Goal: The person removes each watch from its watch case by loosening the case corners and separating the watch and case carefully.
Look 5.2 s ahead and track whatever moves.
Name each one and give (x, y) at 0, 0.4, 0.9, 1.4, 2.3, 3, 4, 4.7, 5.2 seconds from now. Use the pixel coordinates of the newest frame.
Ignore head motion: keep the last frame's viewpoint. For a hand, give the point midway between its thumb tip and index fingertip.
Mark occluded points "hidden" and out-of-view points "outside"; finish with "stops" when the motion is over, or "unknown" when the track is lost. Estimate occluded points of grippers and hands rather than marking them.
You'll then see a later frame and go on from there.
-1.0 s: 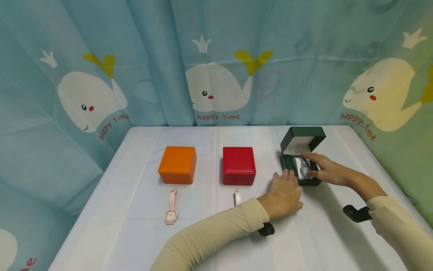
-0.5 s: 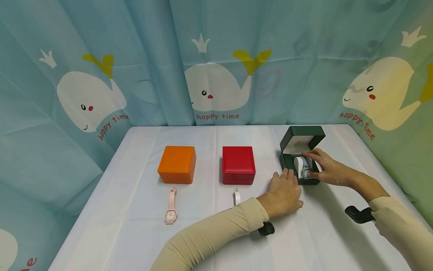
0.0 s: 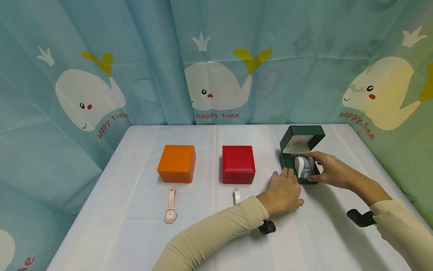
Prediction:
blue-grey wristwatch: (307, 169) (309, 167) (310, 167) (318, 161) (314, 187) (305, 188) (306, 191) (304, 196) (309, 198)
white watch cushion: (303, 167) (304, 167) (304, 167) (309, 161) (305, 186) (298, 190) (299, 194) (297, 197) (298, 197)
left hand: (300, 190) (300, 190) (301, 189) (301, 189) (303, 183) (294, 188) (293, 190) stops
right hand: (306, 168) (308, 169) (308, 169) (315, 165) (310, 184) (300, 188) (297, 194) (300, 187) (304, 189)

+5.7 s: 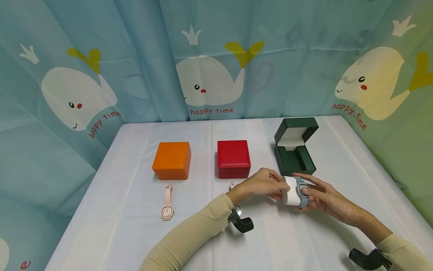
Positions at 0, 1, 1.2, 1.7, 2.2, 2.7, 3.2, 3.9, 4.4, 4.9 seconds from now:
blue-grey wristwatch: (303, 191) (301, 191) (297, 206) (301, 207) (305, 205) (306, 205) (306, 205) (312, 203) stops
white watch cushion: (293, 190) (289, 188) (289, 186) (287, 184) (288, 185) (286, 184) (286, 184) (289, 184) (292, 180) (296, 176)
left hand: (286, 188) (283, 184) (283, 183) (281, 181) (281, 182) (280, 181) (279, 181) (282, 181) (285, 179) (292, 175)
right hand: (299, 183) (303, 189) (303, 189) (303, 188) (306, 188) (303, 185) (300, 197) (305, 194) (308, 183) (305, 169)

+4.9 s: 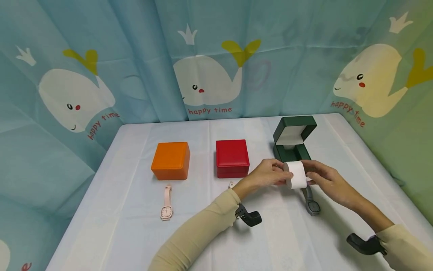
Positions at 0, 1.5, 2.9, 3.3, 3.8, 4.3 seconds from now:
white watch cushion: (295, 175) (299, 153) (296, 157) stops
right hand: (303, 168) (302, 146) (295, 147) (293, 148) (292, 148) (292, 154)

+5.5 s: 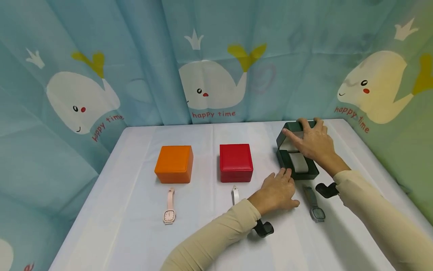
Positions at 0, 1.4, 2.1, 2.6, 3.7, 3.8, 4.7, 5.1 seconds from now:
right hand: (293, 124) (298, 134) (295, 141) (295, 140) (294, 154) (294, 155) (294, 158) (294, 159)

